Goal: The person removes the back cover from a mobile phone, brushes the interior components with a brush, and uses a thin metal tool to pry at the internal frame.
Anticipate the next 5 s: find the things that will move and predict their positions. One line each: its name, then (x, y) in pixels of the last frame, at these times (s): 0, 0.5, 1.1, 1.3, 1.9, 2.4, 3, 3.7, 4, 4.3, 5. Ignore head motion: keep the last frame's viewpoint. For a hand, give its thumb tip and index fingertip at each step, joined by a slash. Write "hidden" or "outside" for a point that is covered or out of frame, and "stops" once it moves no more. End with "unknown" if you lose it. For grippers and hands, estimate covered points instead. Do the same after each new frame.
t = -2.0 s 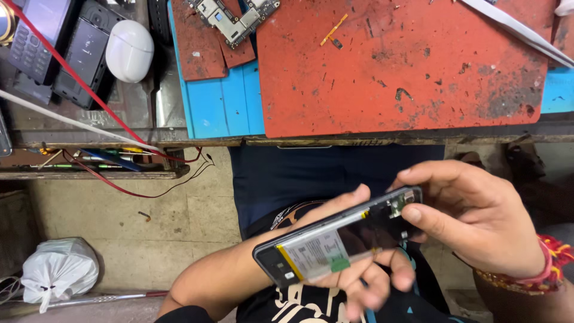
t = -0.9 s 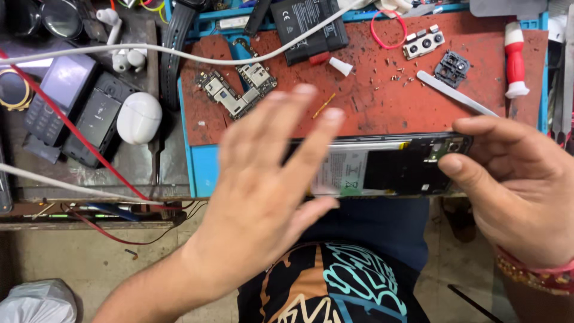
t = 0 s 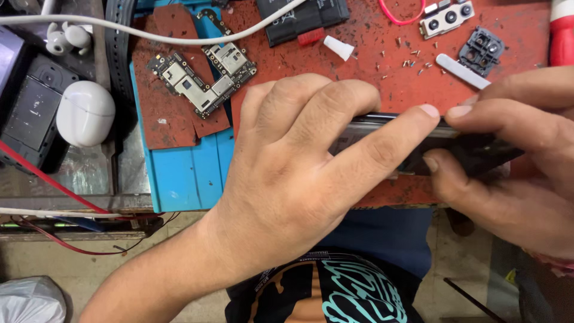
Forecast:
smartphone with exposed battery: (404, 144) (406, 142) (397, 147) (388, 145) (431, 152) (431, 155) (445, 169) (441, 174) (444, 174) (435, 179) (405, 210)
black plastic phone back frame: (457, 146) (460, 145) (458, 147) (455, 146) (466, 154) (439, 158) (448, 171) (444, 176) (449, 176) (440, 182) hidden
left hand: (372, 160)/(416, 119) (372, 159)/(419, 117) (382, 171)/(438, 133) (380, 173)/(435, 136) (411, 175)/(443, 144) (425, 186)/(469, 163) (435, 200)/(476, 171) (436, 201)/(469, 182) (436, 210)/(498, 177) (435, 224)/(486, 185) (408, 268)/(428, 275)
right hand: (441, 156)/(465, 105) (439, 154)/(478, 102) (434, 164)/(495, 124) (437, 166)/(489, 126) (443, 169)/(515, 139) (433, 178)/(504, 148) (436, 187)/(490, 163) (436, 194)/(504, 169) (439, 196)/(503, 168) (455, 197)/(513, 175) (453, 250)/(503, 240)

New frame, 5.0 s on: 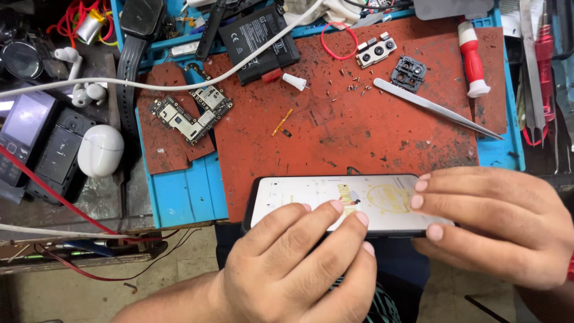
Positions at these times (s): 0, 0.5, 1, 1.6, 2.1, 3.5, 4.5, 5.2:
smartphone with exposed battery: (354, 205) (350, 205) (355, 211) (344, 200) (350, 198) (365, 186) (376, 161) (343, 305)
left hand: (352, 248)/(363, 250) (360, 258)/(366, 246) (346, 256)/(355, 230) (367, 253)/(354, 219) (372, 250)/(358, 220) (373, 227)/(356, 190) (362, 189)/(354, 146) (317, 294)/(381, 294)
right hand: (409, 239)/(435, 222) (413, 243)/(461, 244) (409, 225)/(396, 206) (388, 231)/(383, 212) (394, 237)/(384, 212) (407, 215)/(414, 179) (407, 178)/(423, 132) (368, 287)/(344, 234)

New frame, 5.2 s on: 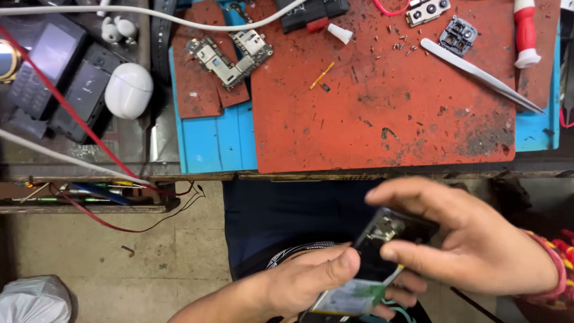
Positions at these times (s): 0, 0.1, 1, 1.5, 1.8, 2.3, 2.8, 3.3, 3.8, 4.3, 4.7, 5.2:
smartphone with exposed battery: (370, 269) (357, 262) (374, 282) (369, 308) (367, 309) (365, 309) (365, 312) (365, 311) (371, 280) (358, 273) (354, 265) (354, 262)
black plastic phone back frame: (390, 235) (366, 227) (398, 274) hidden hidden hidden hidden hidden hidden hidden hidden hidden
left hand: (349, 253)/(406, 265) (335, 253)/(397, 242) (336, 301)/(390, 293) outside/(384, 287) outside/(383, 287) outside/(378, 282) outside/(376, 285) outside/(376, 281) outside/(373, 253) (362, 250)/(371, 240) (359, 238)/(361, 230) (359, 236)/(359, 226)
right hand: (396, 254)/(376, 202) (416, 226)/(414, 174) (410, 293)/(395, 251) outside/(491, 316) outside outside/(469, 321) outside outside (409, 305)/outside (388, 322)/outside outside (381, 321)/(379, 316)

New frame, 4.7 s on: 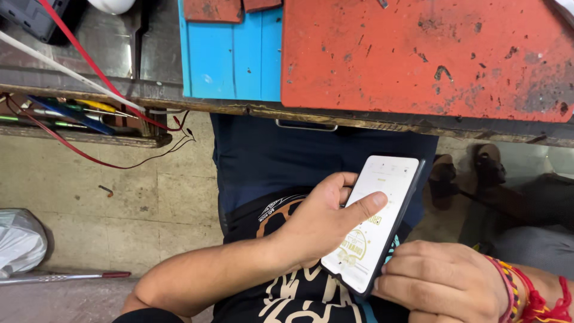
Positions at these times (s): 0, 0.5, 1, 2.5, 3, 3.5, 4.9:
smartphone with exposed battery: (373, 224) (371, 221) (378, 239) (383, 238) (394, 233) (395, 235) (424, 280)
left hand: (381, 196)/(376, 189) (378, 195)/(373, 185) (392, 217)/(398, 217) (404, 244)/(399, 246) (417, 234)/(418, 235) (417, 205)/(440, 235) (424, 319)/(444, 249)
right hand: (403, 309)/(393, 286) (400, 281)/(398, 277) (417, 246)/(451, 248) (438, 232)/(497, 233) (440, 221)/(511, 215) (452, 224)/(521, 194) outside/(522, 308)

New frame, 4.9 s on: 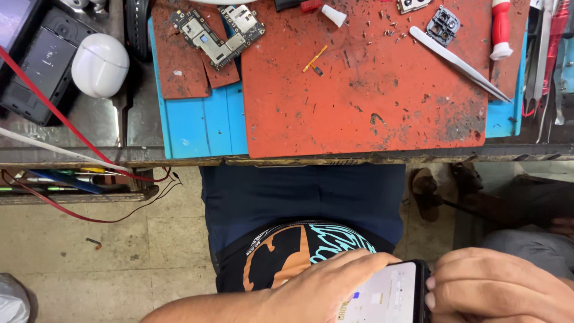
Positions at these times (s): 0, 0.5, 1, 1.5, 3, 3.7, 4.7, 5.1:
smartphone with exposed battery: (381, 296) (382, 296) (374, 295) (367, 288) (334, 257) (306, 234) (345, 255) (347, 260)
black plastic phone back frame: hidden hidden hidden hidden (339, 260) (320, 262) (362, 236) (358, 244)
left hand: outside/(398, 265) outside/(393, 264) outside/(388, 264) outside/(391, 250) (291, 280)/(364, 229) (251, 230)/(334, 177) (318, 251)/(371, 247) (321, 262)/(379, 239)
right hand: outside/(457, 310) outside/(457, 303) (419, 295)/(469, 285) (405, 279)/(467, 269) (351, 267)/(381, 245) (349, 268)/(361, 237) (393, 249)/(428, 219) (378, 250)/(408, 229)

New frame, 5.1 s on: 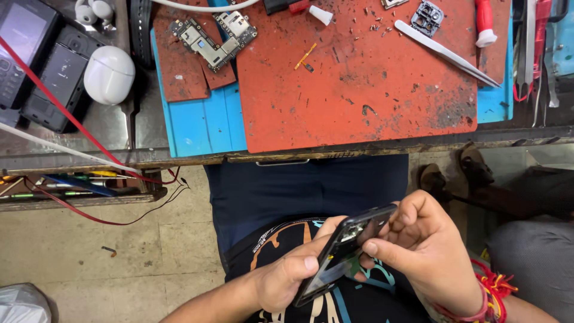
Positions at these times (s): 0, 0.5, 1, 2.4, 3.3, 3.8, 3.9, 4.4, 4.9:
smartphone with exposed battery: (343, 254) (369, 271) (372, 288) (373, 261) (361, 216) (332, 195) (328, 189) (293, 147) (306, 105)
black plastic phone back frame: (354, 238) (385, 268) (394, 287) (378, 263) (367, 207) (403, 157) (401, 150) (418, 172) (420, 190)
left hand: (315, 254)/(374, 232) (317, 294)/(379, 242) (317, 305)/(379, 264) (350, 275)/(379, 233) (346, 247)/(349, 165) (315, 213)/(347, 155) (308, 209)/(347, 151) (291, 155)/(295, 113) (303, 122)/(284, 64)
right hand: (376, 244)/(404, 222) (402, 265)/(442, 237) (411, 279)/(463, 254) (420, 274)/(402, 249) (356, 305)/(386, 254) (450, 223)/(464, 197) (460, 199)/(468, 177) (467, 187)/(456, 169) (479, 187)/(467, 171)

